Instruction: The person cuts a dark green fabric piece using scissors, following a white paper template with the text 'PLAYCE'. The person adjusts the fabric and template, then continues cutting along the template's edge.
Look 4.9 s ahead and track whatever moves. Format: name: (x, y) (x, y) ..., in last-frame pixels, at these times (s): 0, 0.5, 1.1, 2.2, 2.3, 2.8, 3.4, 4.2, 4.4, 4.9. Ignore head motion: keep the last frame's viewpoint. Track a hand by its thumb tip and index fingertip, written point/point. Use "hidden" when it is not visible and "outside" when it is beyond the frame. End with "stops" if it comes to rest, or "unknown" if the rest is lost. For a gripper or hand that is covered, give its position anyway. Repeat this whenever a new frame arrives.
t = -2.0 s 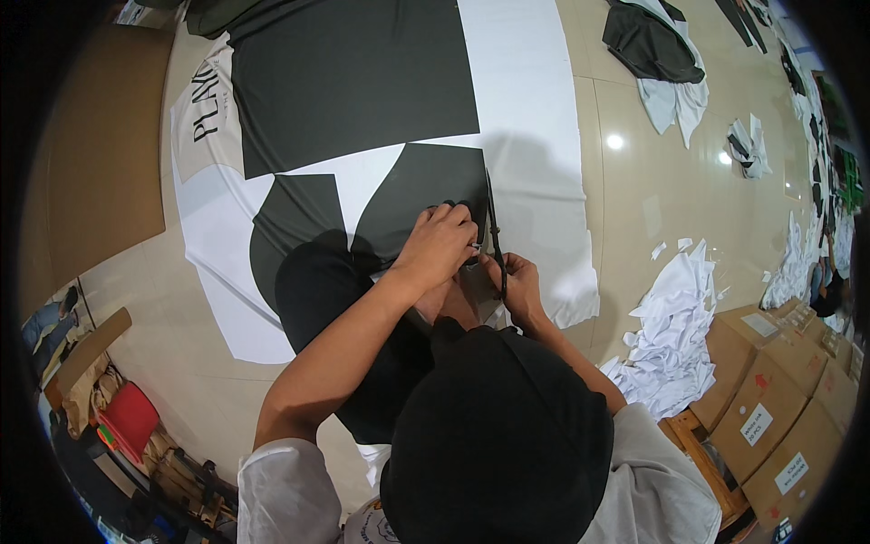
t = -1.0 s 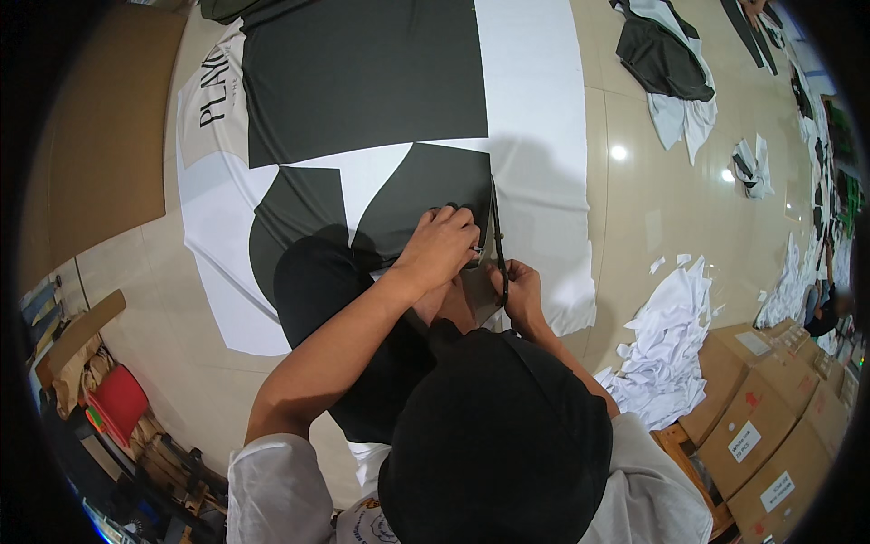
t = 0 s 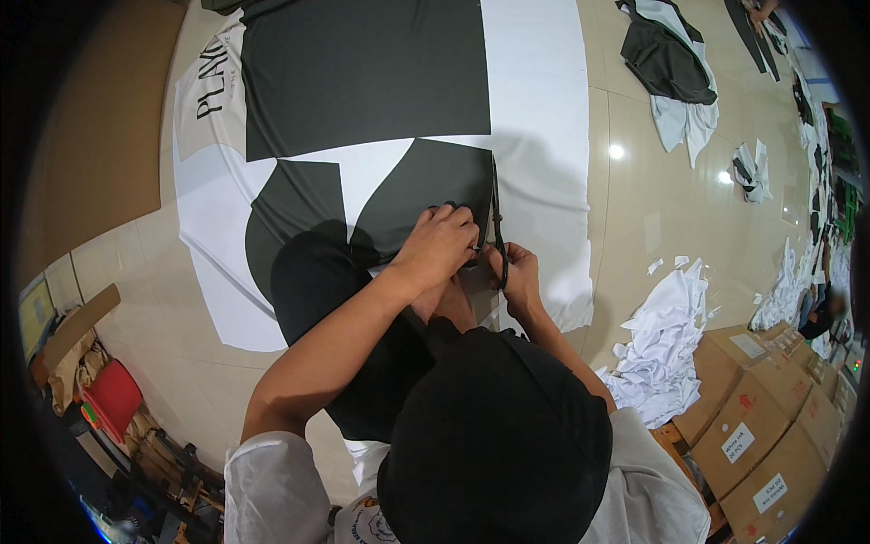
black tailor scissors: (498, 222) (498, 224) (498, 222) (497, 218) (496, 217) (495, 208) (496, 220) (571, 249) (590, 215) (551, 88)
dark green and white printed fabric sheet: (381, 126) (381, 127) (382, 126) (381, 127) (381, 127) (381, 128) (382, 128) (385, 136) (387, 133) (378, 146)
left hand: (469, 254)/(468, 243) (469, 255)/(468, 243) (469, 256)/(467, 243) (468, 256)/(467, 244) (468, 256)/(467, 244) (469, 257)/(466, 242) (465, 238)/(460, 226) (462, 272)/(456, 264) (391, 164)/(387, 152) (280, 240)/(243, 228)
right hand: (485, 246)/(492, 262) (485, 249)/(491, 264) (485, 247)/(491, 262) (483, 245)/(487, 259) (484, 243)/(488, 258) (483, 235)/(486, 247) (485, 247)/(490, 261) (552, 266)/(578, 268) (566, 234)/(588, 232) (537, 112)/(570, 100)

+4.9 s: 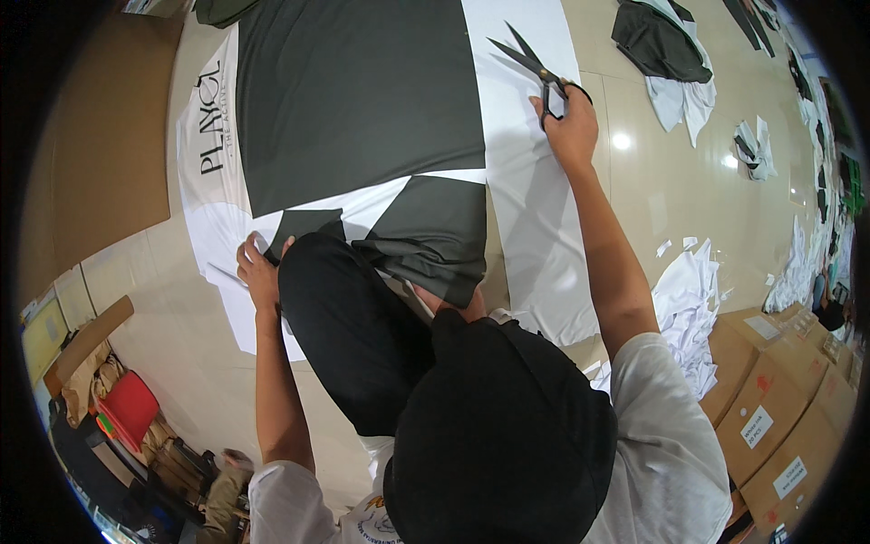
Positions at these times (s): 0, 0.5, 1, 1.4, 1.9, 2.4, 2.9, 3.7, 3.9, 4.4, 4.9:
black tailor scissors: (544, 75) (571, 128) (562, 253) (564, 274) (570, 278) (512, 296) (509, 282) stops
dark green and white printed fabric sheet: (378, 143) (388, 137) (387, 144) (388, 138) (401, 139) (396, 149) (395, 154) (394, 159) stops
left hand: (288, 242)/(251, 232) (287, 279)/(266, 263) (424, 237)/(410, 221) (449, 249)/(446, 236) (477, 277)/(464, 273) (467, 243)/(458, 172) (481, 269)/(475, 244) (478, 263)/(478, 247) stops
right hand: (533, 100)/(563, 85) (556, 146)/(587, 135) (548, 261)/(575, 255) (554, 285)/(579, 277) (556, 293)/(584, 288) (504, 320)/(510, 331) (500, 304)/(501, 317) (496, 296)/(499, 307) stops

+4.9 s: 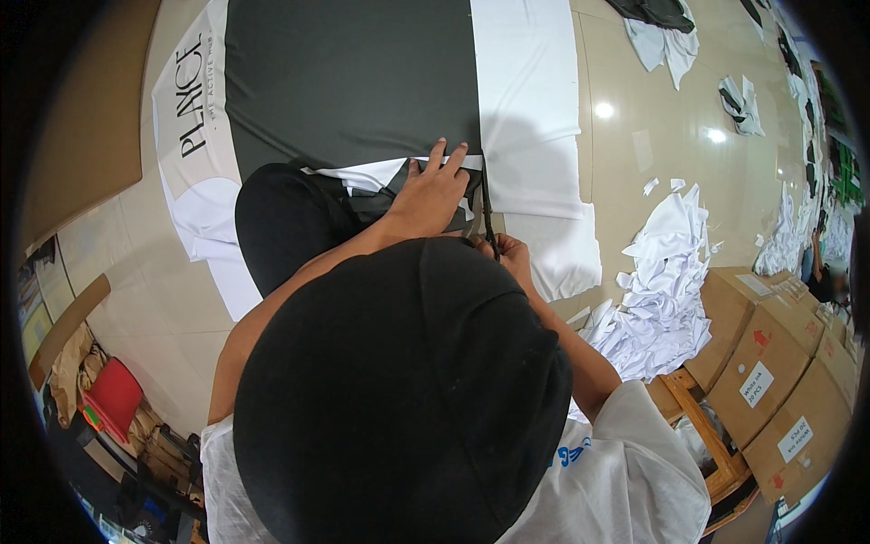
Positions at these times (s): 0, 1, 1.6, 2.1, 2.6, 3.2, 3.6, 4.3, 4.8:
black tailor scissors: (488, 214) (488, 202) (488, 204) (487, 201) (485, 190) (486, 187) (485, 175) (486, 178) (485, 166)
right hand: (476, 239)/(479, 251) (475, 227)/(480, 241) (477, 233)/(483, 244) (476, 227)/(480, 241) (474, 216)/(479, 231) (473, 213)/(479, 229) (472, 200)/(478, 217) (473, 205)/(477, 219) (472, 189)/(474, 205)

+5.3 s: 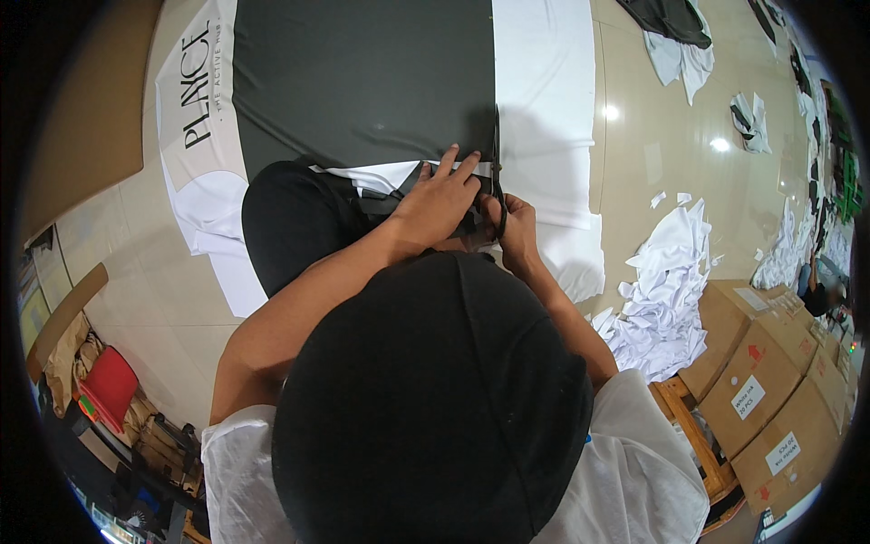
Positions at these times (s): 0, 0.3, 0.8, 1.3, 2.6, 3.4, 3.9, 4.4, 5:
black tailor scissors: (498, 170) (497, 171) (498, 164) (498, 159) (500, 147) (499, 149) (500, 136) (500, 137) (500, 123)
right hand: (483, 194)/(483, 209) (482, 199)/(484, 210) (484, 188)/(483, 203) (483, 183)/(484, 199) (485, 172)/(487, 189) (485, 178)/(488, 191) (485, 159)/(491, 179) (484, 163)/(491, 178) (485, 147)/(490, 163)

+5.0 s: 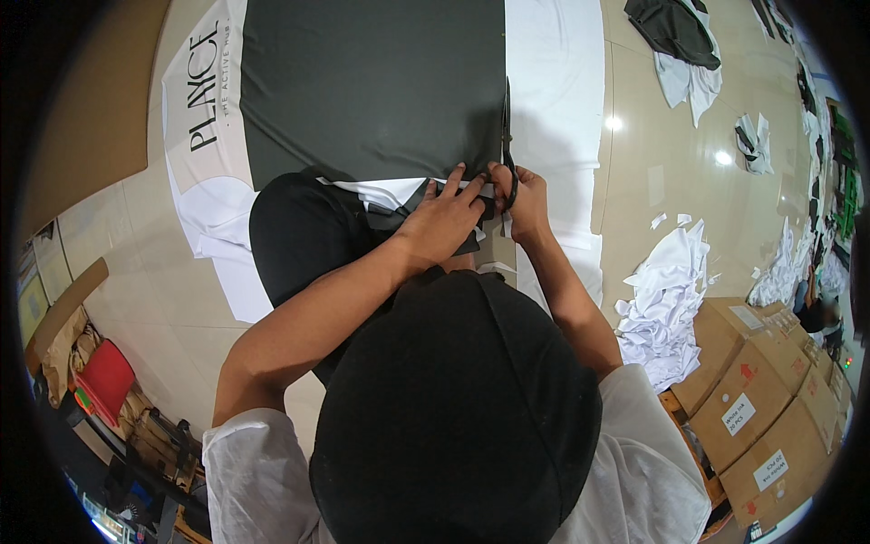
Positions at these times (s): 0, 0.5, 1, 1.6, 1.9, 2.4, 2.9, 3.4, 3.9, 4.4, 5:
black tailor scissors: (507, 141) (506, 141) (508, 129) (507, 129) (507, 130) (510, 115) (507, 116) (509, 105) (510, 101) stops
right hand: (492, 165)/(496, 181) (491, 167)/(496, 182) (492, 153)/(498, 169) (491, 153)/(498, 168) (492, 154)/(497, 170) (494, 138)/(497, 154) (491, 141)/(497, 153) (494, 126)/(498, 142) (494, 123)/(498, 140) (494, 127)/(500, 141) (497, 117)/(500, 134)

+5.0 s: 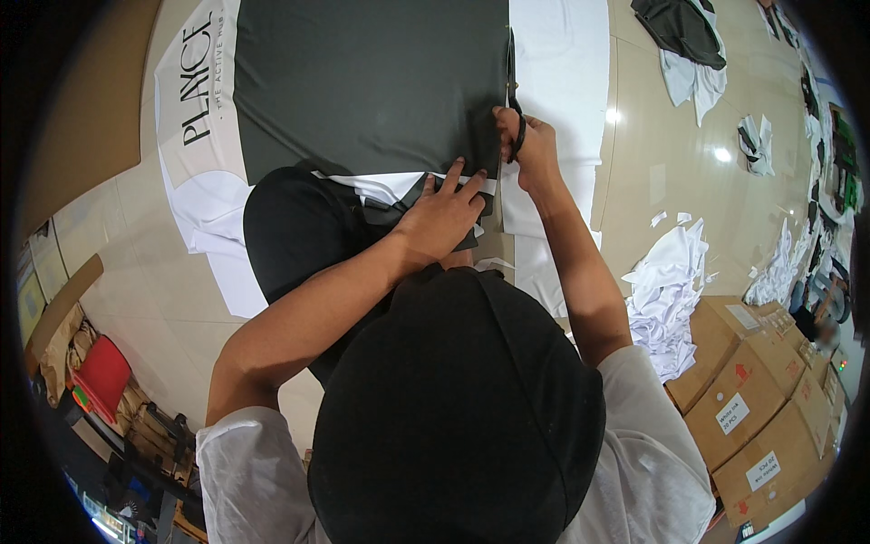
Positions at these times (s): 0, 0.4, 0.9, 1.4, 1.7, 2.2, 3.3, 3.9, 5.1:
black tailor scissors: (513, 88) (511, 82) (513, 83) (557, 144) (550, 177) (553, 223) outside (588, 33) (503, 190)
dark green and white printed fabric sheet: (383, 101) (384, 101) (384, 101) (382, 75) (387, 94) (379, 82) (381, 89) (396, 79) (389, 67)
right hand: (497, 110)/(500, 128) (495, 102)/(500, 117) (496, 106)/(501, 122) (538, 167)/(556, 174) (541, 197)/(563, 198) (536, 242)/(556, 246) outside (564, 52)/(579, 63) (487, 210)/(489, 229)

